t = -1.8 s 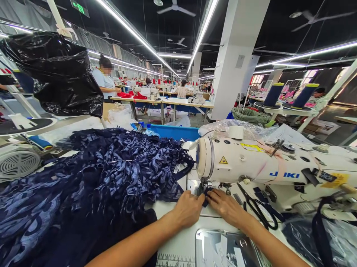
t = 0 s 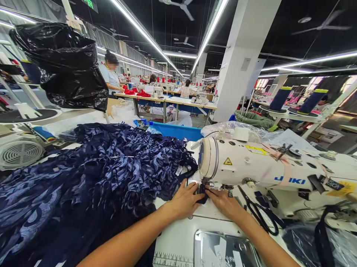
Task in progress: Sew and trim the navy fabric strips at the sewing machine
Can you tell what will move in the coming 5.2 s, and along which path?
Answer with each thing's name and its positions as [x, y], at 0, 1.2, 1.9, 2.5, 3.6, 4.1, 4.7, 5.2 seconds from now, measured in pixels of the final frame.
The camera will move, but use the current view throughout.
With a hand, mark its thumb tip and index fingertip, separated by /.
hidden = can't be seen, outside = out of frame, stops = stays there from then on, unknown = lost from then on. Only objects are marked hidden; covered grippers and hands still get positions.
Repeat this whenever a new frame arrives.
navy fabric strip: [202, 196] [203, 193] [200, 190] [203, 190] [203, 188] [203, 189] [206, 190] [206, 192]
left hand: [200, 203]/[205, 196] [201, 202]/[205, 192] [189, 189]/[197, 185] [201, 194]/[199, 196] [196, 196]/[201, 196] [193, 190]/[201, 189] [194, 188]/[197, 183] [195, 187]/[197, 185]
right hand: [217, 198]/[205, 191] [216, 194]/[206, 188] [208, 201]/[203, 196] [210, 198]/[203, 196] [209, 200]/[202, 195] [208, 200]/[204, 188] [213, 204]/[210, 198] [215, 203]/[211, 207]

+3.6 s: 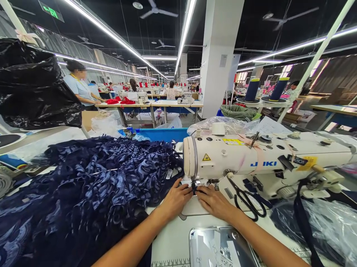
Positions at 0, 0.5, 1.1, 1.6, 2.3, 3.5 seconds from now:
navy fabric strip: [194, 188] [194, 189] [197, 189] [198, 191] [196, 191] [177, 162]
left hand: [189, 197]/[193, 196] [185, 192]/[193, 189] [186, 189]/[188, 184] [187, 188]/[189, 186] [187, 187]/[189, 184] [177, 168]/[176, 170]
right hand: [201, 199]/[194, 195] [200, 198]/[196, 188] [205, 202]/[202, 196] [207, 200]/[205, 205] [207, 200]/[201, 201] [227, 193]/[226, 192]

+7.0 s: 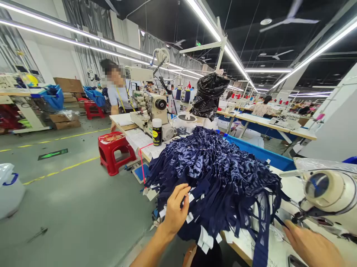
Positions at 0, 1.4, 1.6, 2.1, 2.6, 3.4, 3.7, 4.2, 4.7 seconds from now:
bundle of navy patterned garments: [215, 182] [212, 175] [211, 175] [212, 176] [211, 176] [212, 176] [211, 175] [210, 172] [221, 172]
left hand: [186, 196]/[192, 189] [173, 170]/[176, 155] [173, 170]/[177, 156] [172, 169]/[177, 156] [190, 183]/[180, 160] [202, 194]/[193, 181] [192, 194]/[192, 182] [198, 179]/[202, 177] [224, 182]/[224, 166]

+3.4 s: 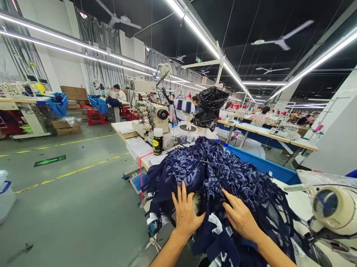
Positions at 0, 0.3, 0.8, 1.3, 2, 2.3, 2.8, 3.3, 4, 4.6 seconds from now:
bundle of navy patterned garments: [215, 189] [214, 188] [213, 185] [225, 185] [226, 181] [225, 179] [228, 176] [216, 172] [208, 169] [221, 172]
left hand: [205, 209]/[195, 194] [194, 208]/[195, 195] [201, 192]/[205, 190] [228, 196]/[227, 179] [178, 187]/[188, 176] [178, 190]/[190, 177] [229, 202]/[233, 191] [189, 183]/[194, 184] [195, 179]/[197, 179] [206, 207]/[209, 204]
right hand: [230, 209]/[223, 207] [228, 211]/[220, 210] [250, 205]/[244, 192] [254, 201]/[251, 198] [257, 213]/[253, 214] [256, 214]/[253, 214] [256, 214]/[252, 213] [250, 217]/[245, 206] [230, 231]/[230, 218] [270, 231]/[258, 218]

